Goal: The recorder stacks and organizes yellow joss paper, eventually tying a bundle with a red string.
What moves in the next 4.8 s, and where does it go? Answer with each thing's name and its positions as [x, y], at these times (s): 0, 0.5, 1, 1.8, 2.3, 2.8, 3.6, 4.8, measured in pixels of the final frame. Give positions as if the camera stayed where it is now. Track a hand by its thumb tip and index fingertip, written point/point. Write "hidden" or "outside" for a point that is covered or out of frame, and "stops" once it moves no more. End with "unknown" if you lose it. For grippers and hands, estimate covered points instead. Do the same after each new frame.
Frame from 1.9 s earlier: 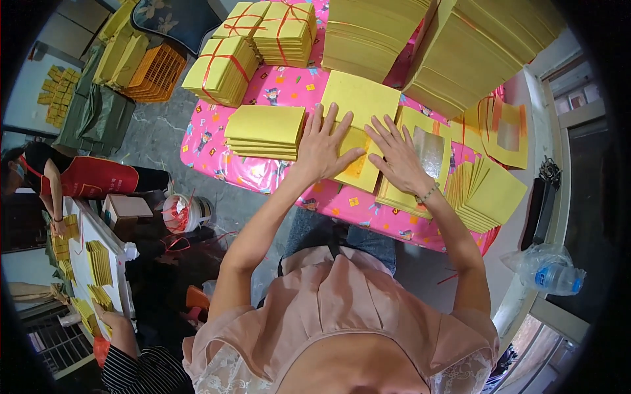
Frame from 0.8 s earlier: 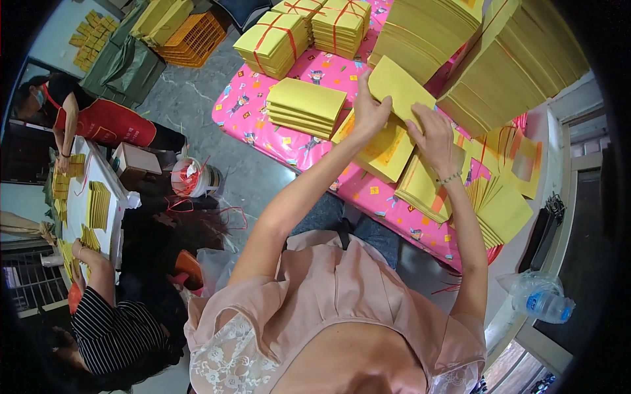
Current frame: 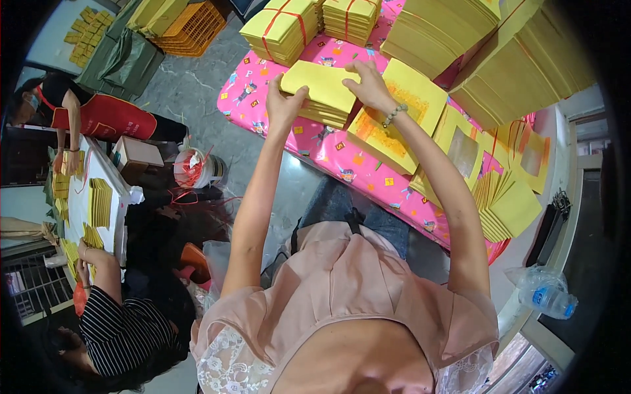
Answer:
folded yellow joss paper packet: [402, 110] [402, 110] [402, 110] [399, 115] [400, 113] [400, 111] [400, 113] [408, 92]
left hand: [307, 88]/[285, 74] [308, 93]/[287, 81] [309, 100]/[305, 86] [326, 93]/[321, 85] [353, 126]/[348, 109] [361, 139]/[358, 117] [365, 141]/[363, 117] [414, 132]/[425, 102]
right hand: [345, 80]/[351, 67] [343, 87]/[346, 76] [345, 91]/[349, 80] [398, 167]/[406, 152] [403, 156]/[405, 153] [406, 153]/[405, 150] [406, 151]/[405, 150] [432, 88]/[436, 86]

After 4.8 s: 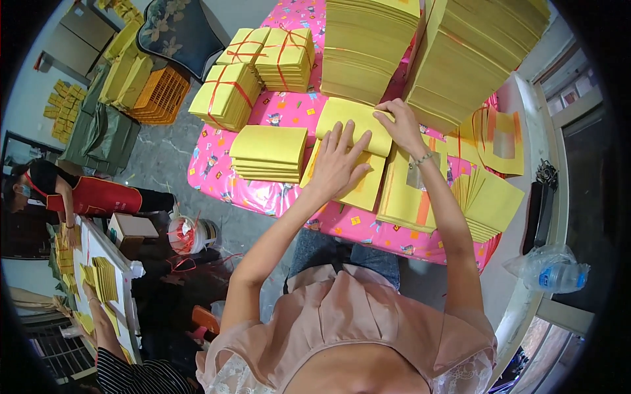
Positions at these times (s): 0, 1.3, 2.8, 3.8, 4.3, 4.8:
folded yellow joss paper packet: [356, 125] [357, 125] [359, 125] [361, 123] [354, 120] [273, 126]
left hand: [368, 165]/[370, 133] [369, 168]/[366, 134] [354, 164]/[343, 134] [353, 133]/[306, 113] [342, 133]/[305, 108] [262, 137]/[233, 126]
right hand: [377, 113]/[382, 109] [361, 116]/[366, 105] [371, 175]/[365, 149] [378, 150]/[379, 140] [377, 145]/[382, 125] [305, 114]/[306, 99]

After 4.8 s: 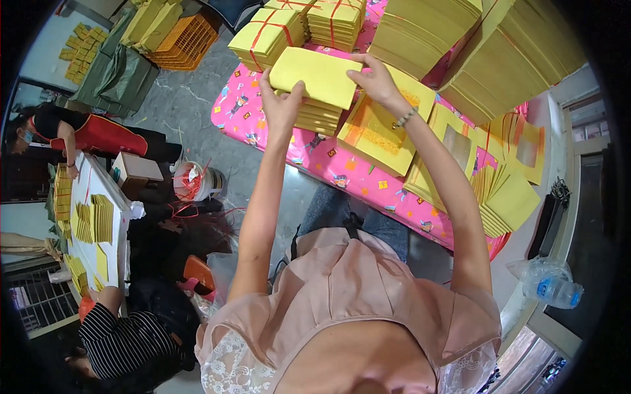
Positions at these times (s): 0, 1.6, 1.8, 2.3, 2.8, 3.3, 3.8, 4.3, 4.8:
folded yellow joss paper packet: [314, 76] [313, 98] [315, 95] [310, 86] stops
folded yellow joss paper packet: [388, 120] [388, 120] [389, 116] [390, 115] [391, 113] [393, 112] [398, 107] [399, 92] [398, 94]
left hand: [304, 82]/[273, 68] [301, 111]/[314, 100] [301, 108]/[316, 95] [328, 118]/[335, 102] [348, 141]/[351, 121] [359, 149]/[365, 124] [371, 132]/[383, 116] [402, 135]/[412, 103] [408, 132]/[411, 99]
right hand: [349, 71]/[352, 58] [386, 143]/[390, 134] [390, 168]/[398, 152] [396, 157]/[397, 154] [397, 153]/[397, 153] [398, 152]/[397, 152] [409, 139]/[411, 136] [421, 88]/[423, 89] [407, 81]/[408, 78]

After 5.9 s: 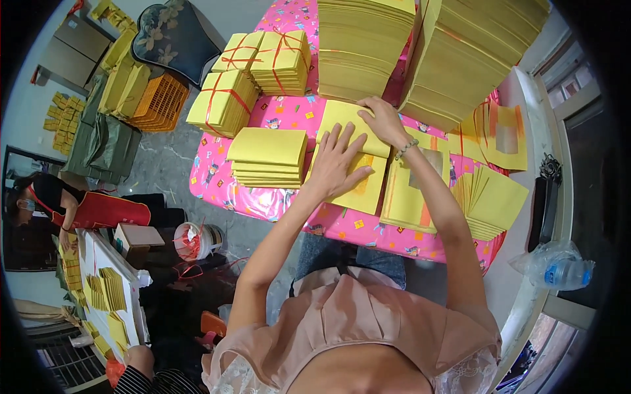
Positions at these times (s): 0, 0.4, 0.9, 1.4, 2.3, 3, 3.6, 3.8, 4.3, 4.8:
folded yellow joss paper packet: [355, 127] [356, 124] [356, 126] [356, 126] [356, 119] [272, 125] [271, 146] [271, 148] [269, 146] [273, 143]
right hand: [360, 112]/[361, 105] [368, 149]/[369, 129] [370, 173]/[366, 143] [367, 175]/[361, 148] [374, 145]/[375, 136] [299, 107]/[300, 96] [293, 133]/[295, 122] [293, 135]/[293, 122] stops

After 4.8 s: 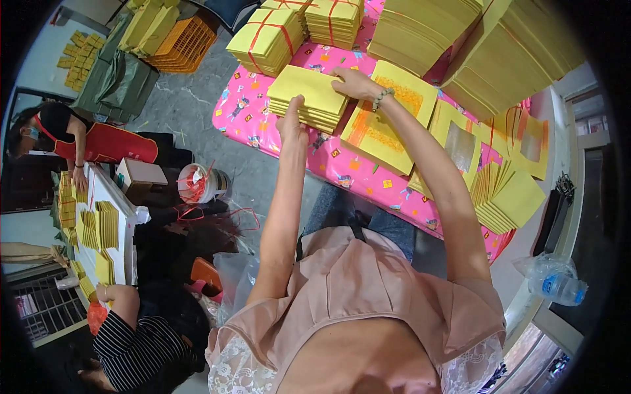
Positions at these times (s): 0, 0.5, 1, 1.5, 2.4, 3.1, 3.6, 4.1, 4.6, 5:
stack of folded yellow joss paper: [308, 98] [347, 68] [414, 104] [414, 98] [416, 100] [412, 101] [413, 101] [424, 106] [464, 144] [495, 166]
left hand: [299, 95]/[291, 96] [331, 77]/[311, 49] [392, 129]/[374, 73] [392, 133]/[375, 76] [399, 132]/[381, 79] [401, 132]/[366, 64] [399, 124]/[373, 65] [408, 100]/[393, 73] [450, 141]/[427, 111] [477, 152]/[463, 130]
right hand: [329, 83]/[328, 76] [366, 78]/[369, 47] [409, 128]/[429, 87] [400, 122]/[414, 63] [457, 76]/[445, 54] [446, 85]/[423, 77] [449, 80]/[418, 71] [425, 108]/[431, 77] [468, 144]/[464, 128] [495, 164]/[491, 148]

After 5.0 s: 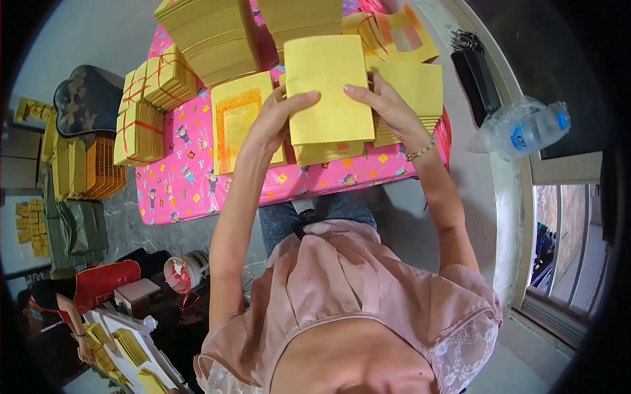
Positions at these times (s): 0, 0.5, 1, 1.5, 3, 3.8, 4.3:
stack of folded yellow joss paper: [328, 91] [410, 61] [405, 82] [405, 92] [400, 93] [401, 97] [397, 95]
left hand: [317, 93]/[307, 83] [400, 41]/[386, 45] [402, 65]/[395, 69] [399, 75]/[392, 77] [398, 78]/[385, 79] [395, 80]/[385, 81] [390, 78]/[381, 81]
right hand: [346, 87]/[344, 75] [424, 74]/[418, 66] [417, 97]/[414, 96] [414, 107]/[414, 104] [447, 83]/[443, 72] [434, 125]/[426, 118] [431, 121]/[426, 112]

